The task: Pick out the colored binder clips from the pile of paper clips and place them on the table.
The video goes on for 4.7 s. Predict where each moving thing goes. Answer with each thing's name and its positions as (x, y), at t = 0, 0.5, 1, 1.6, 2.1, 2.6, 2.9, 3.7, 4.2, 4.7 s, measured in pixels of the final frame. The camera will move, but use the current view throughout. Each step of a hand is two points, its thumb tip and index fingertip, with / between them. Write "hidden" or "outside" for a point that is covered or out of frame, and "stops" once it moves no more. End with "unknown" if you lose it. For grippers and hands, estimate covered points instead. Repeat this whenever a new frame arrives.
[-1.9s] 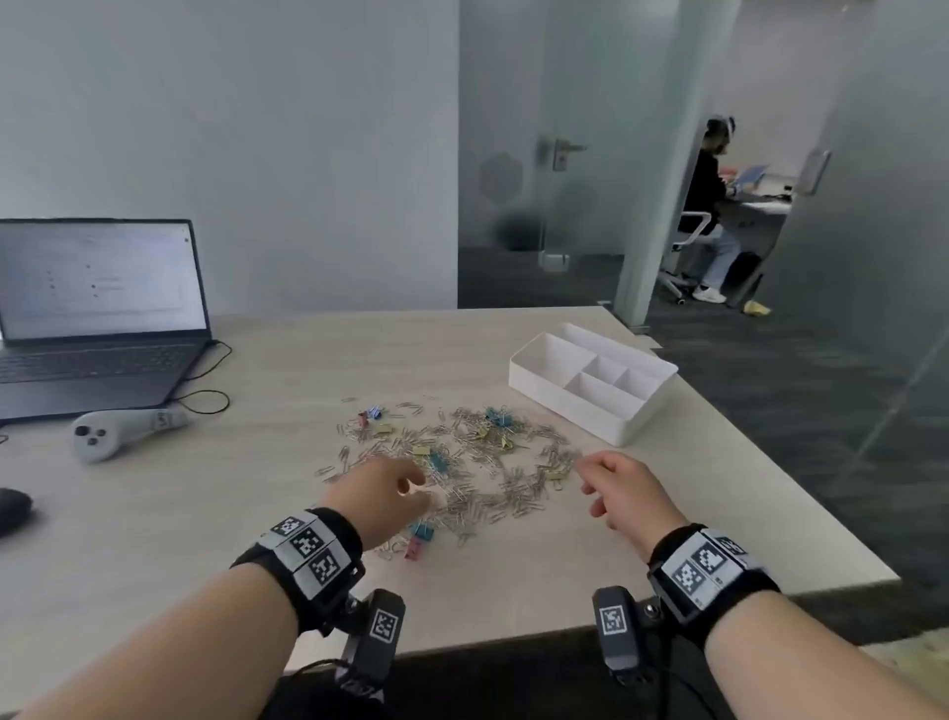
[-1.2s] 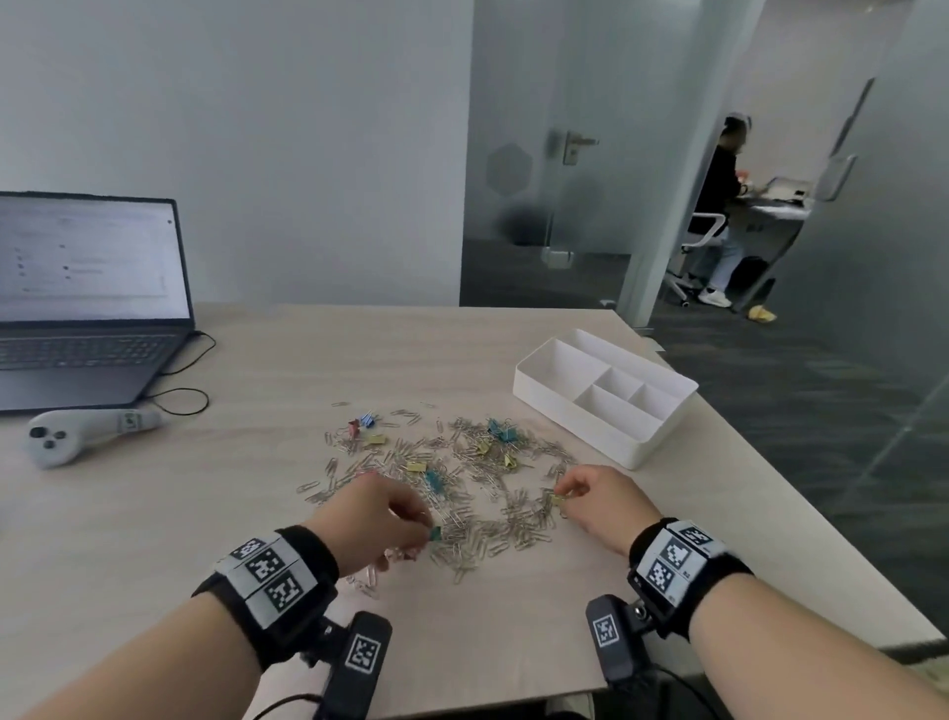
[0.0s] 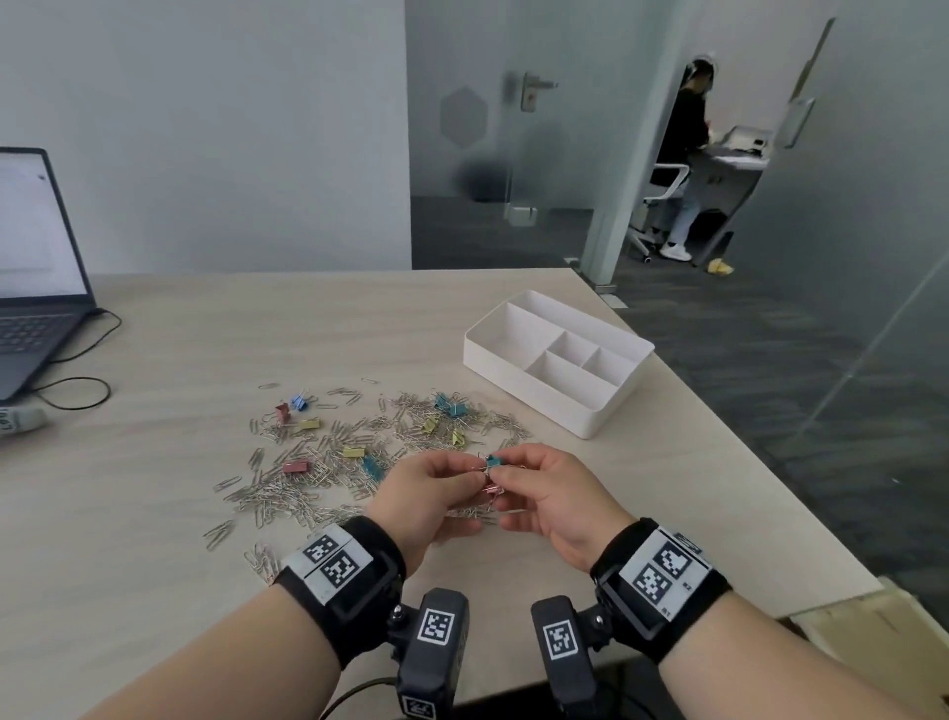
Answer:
teal binder clip: (492, 463) (507, 453) (512, 468) (602, 468) hidden hidden hidden hidden (621, 477) (621, 477)
pink binder clip: (494, 488) (467, 477) (518, 478) (587, 480) stops
yellow binder clip: (527, 480) (513, 480) hidden hidden hidden hidden hidden hidden (615, 466) (615, 466)
teal binder clip: (372, 468) (372, 468) (372, 468) (372, 468) (372, 468) (372, 468) (372, 472) hidden hidden (451, 465)
left hand: (484, 480)/(485, 472) (464, 489)/(457, 464) (475, 489)/(478, 473) (404, 459)/(415, 458) (382, 461)/(393, 461) (311, 433)/(322, 430) (373, 444)/(363, 453) (399, 459)/(408, 446) (436, 457)/(442, 446) (465, 476)/(461, 461)
right hand: (489, 473)/(487, 463) (507, 457)/(501, 447) (493, 481)/(491, 467) (607, 474)/(599, 458) (583, 469)/(585, 470) (482, 431)/(477, 433) (447, 433)/(438, 421) (457, 444)/(459, 438) (458, 457)/(452, 444) (462, 467)/(461, 460)

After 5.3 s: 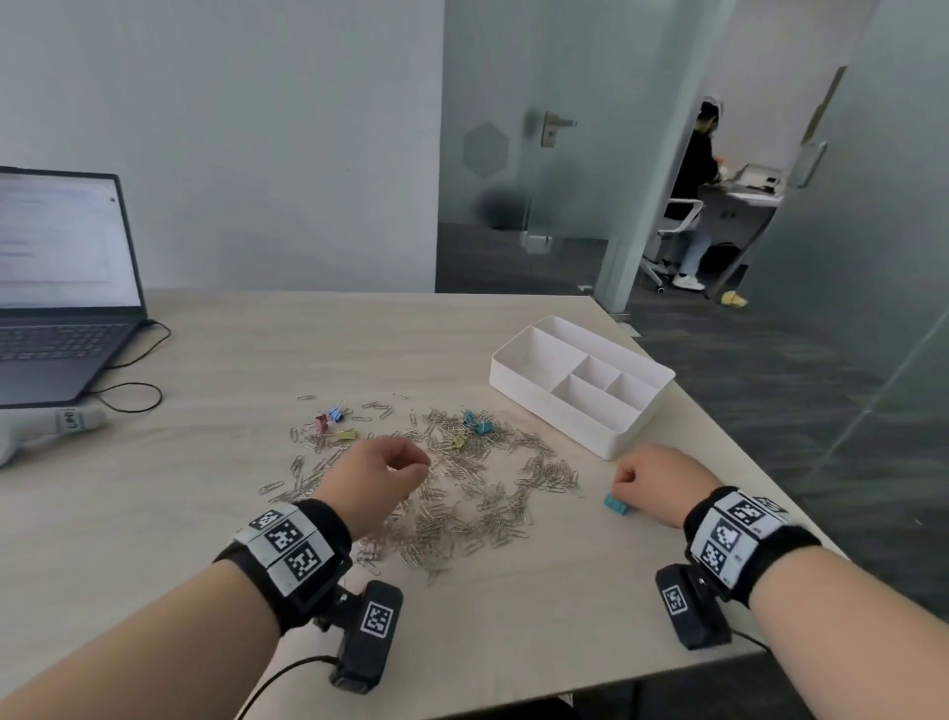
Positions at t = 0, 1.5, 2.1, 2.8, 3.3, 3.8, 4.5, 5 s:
yellow binder clip: hidden (417, 445) (520, 477) hidden hidden hidden hidden hidden
blue binder clip: (337, 414) (337, 414) (337, 414) (337, 414) (337, 414) (334, 411) (415, 436) (594, 492)
yellow binder clip: (346, 435) (346, 435) (346, 435) (346, 435) hidden hidden (400, 428) hidden
left hand: (423, 461)/(431, 464) (405, 449)/(402, 437) (510, 465)/(510, 483) (431, 458)/(434, 467) (347, 435)/(340, 412) (324, 421)/(332, 423) (393, 434)/(396, 436) (541, 525)/(537, 514)
right hand: (618, 489)/(627, 499) (431, 443)/(431, 443) (508, 485)/(509, 474) (576, 469)/(589, 469) (425, 414)/(427, 429) (340, 374)/(329, 400) (413, 417)/(412, 422) (599, 481)/(602, 481)

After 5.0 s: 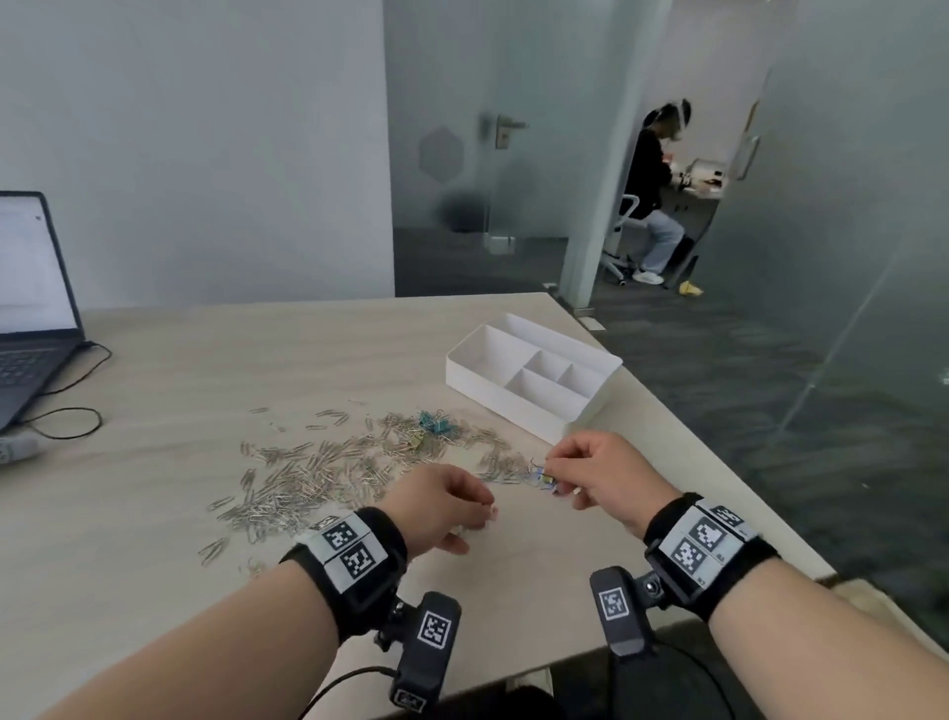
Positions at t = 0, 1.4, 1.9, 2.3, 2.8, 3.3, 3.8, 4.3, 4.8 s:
teal binder clip: (426, 420) (426, 420) (426, 420) (424, 416) (421, 399) (433, 435) (543, 468) (620, 513) (609, 520)
teal binder clip: (439, 426) (439, 426) (440, 426) (452, 423) (463, 426) (437, 462) (540, 488) (623, 538) (621, 536)
yellow binder clip: (414, 441) (414, 441) (401, 414) hidden hidden hidden (496, 482) (568, 538) (568, 534)
left hand: (491, 516)/(487, 505) (403, 408)/(401, 414) (385, 402)/(408, 407) (405, 391)/(406, 408) (412, 387)/(410, 398) (416, 433)/(422, 434) (481, 478)/(486, 467) (568, 521)/(570, 517) (497, 493)/(501, 498)
right hand: (546, 468)/(549, 468) (457, 399)/(446, 406) (453, 411)/(431, 419) (459, 407)/(442, 413) (470, 406)/(452, 409) (441, 447)/(436, 432) (542, 477)/(538, 466) (626, 523)/(623, 513) (585, 476)/(585, 473)

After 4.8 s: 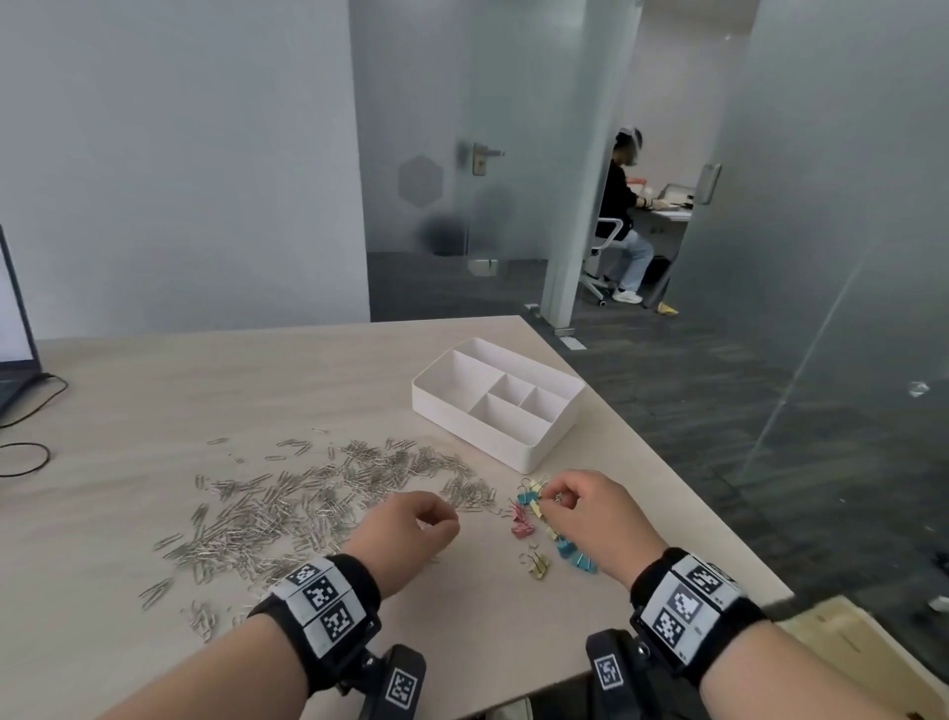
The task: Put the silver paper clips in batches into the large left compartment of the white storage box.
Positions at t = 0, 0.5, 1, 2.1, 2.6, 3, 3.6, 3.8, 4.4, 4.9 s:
white storage box: (497, 402) (498, 394) (502, 389) (424, 386) stops
left hand: (453, 523)/(457, 528) (357, 500)/(364, 509) (337, 495)/(341, 505) (299, 501)/(303, 511) (280, 527)/(258, 483) (274, 525)/(255, 486) (295, 515)/(284, 480) (292, 517)/(282, 482) (291, 518)/(282, 485) (297, 520)/(289, 485)
right hand: (542, 503)/(543, 500) (498, 428)/(495, 419) (478, 416)/(470, 408) (420, 394)/(406, 382) (406, 437)/(405, 437) (431, 469)/(432, 457) (405, 489)/(409, 465) (396, 489)/(403, 467) (428, 479)/(434, 462) (398, 487)/(408, 468)

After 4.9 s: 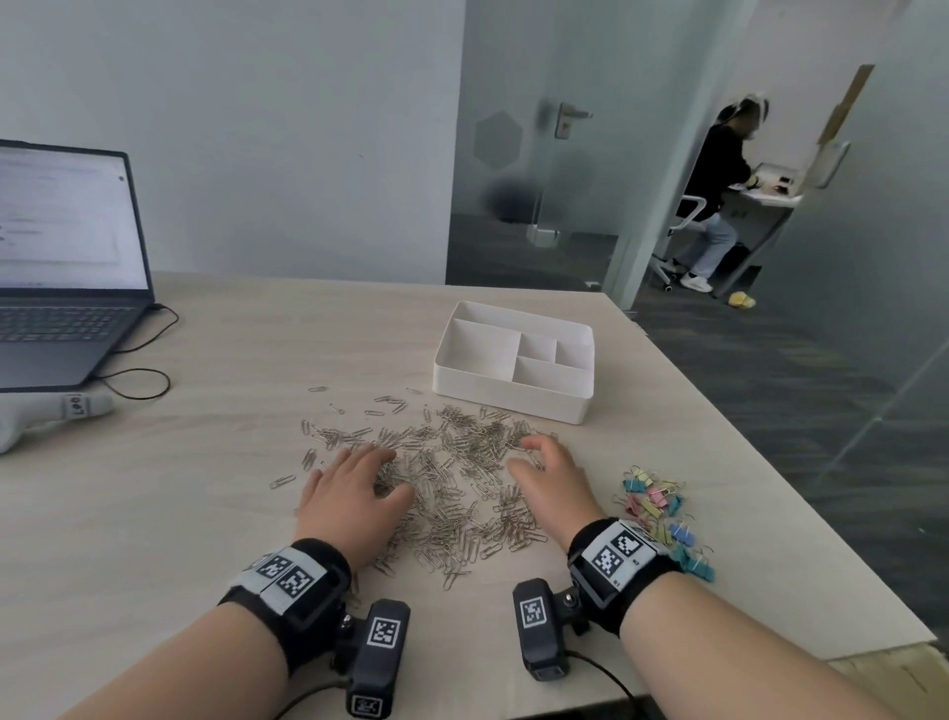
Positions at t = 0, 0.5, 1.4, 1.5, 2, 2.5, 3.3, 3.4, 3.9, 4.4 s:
bunch of silver paper clips: hidden hidden (478, 473) (479, 473) (479, 426) (473, 351) (490, 370) stops
bunch of silver paper clips: hidden hidden (435, 479) (434, 477) (419, 441) (408, 414) (473, 372) (480, 368) stops
left hand: (407, 480)/(395, 443) (422, 500)/(390, 443) (437, 495)/(441, 475) (433, 487)/(439, 477) (434, 448)/(433, 448) (427, 416)/(424, 418) (495, 356)/(491, 346) (495, 355)/(492, 347) (436, 381)/(452, 371) (444, 484)/(442, 453)
right hand: (508, 461)/(512, 442) (491, 523)/(512, 447) (477, 489)/(467, 473) (479, 485)/(471, 474) (478, 433)/(475, 424) (475, 345)/(471, 340) (526, 354)/(521, 365) (529, 359)/(524, 370) (526, 405)/(516, 408) (462, 471)/(456, 443)

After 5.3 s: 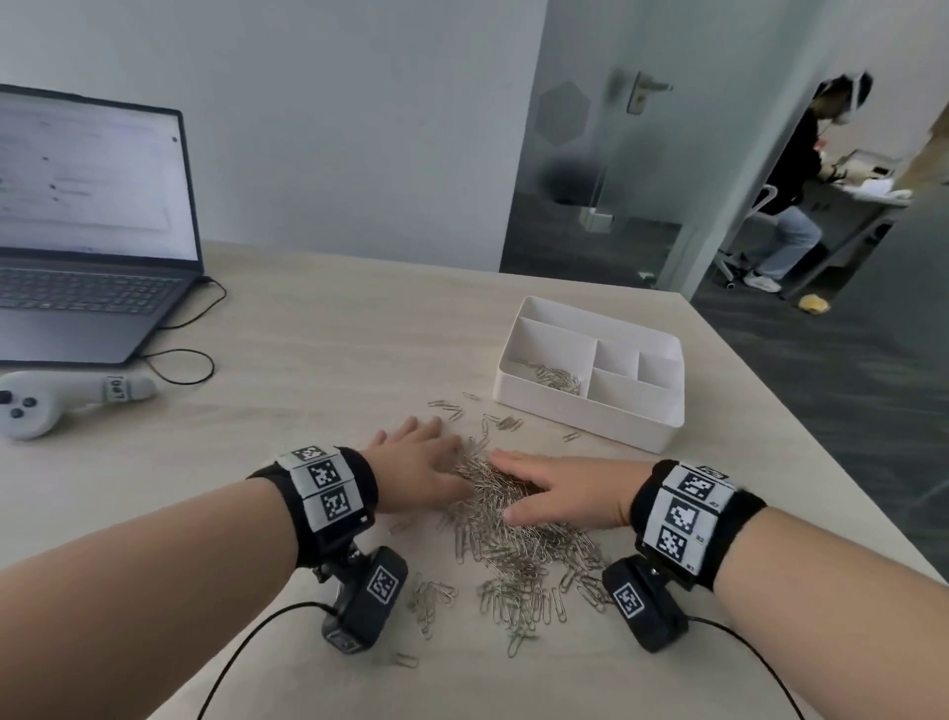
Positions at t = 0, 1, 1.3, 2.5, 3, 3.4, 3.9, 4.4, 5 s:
pile of silver paper clips: (512, 531) (518, 524) (522, 543) (509, 546) (524, 554) (497, 547) (533, 550) (505, 550) (512, 527)
left hand: (477, 484)/(465, 439) (478, 459)/(471, 452) (511, 516)/(505, 470) (434, 487)/(396, 428) (513, 514)/(462, 461) (409, 517)/(371, 480) (523, 498)/(473, 453) (455, 560)/(390, 467) (504, 568)/(480, 473)
right hand: (501, 513)/(486, 454) (541, 458)/(551, 423) (529, 526)/(537, 457) (551, 540)/(555, 482) (557, 544)/(561, 487) (554, 548)/(553, 492) (550, 551)/(551, 492) (540, 568)/(558, 489) (530, 578)/(554, 492)

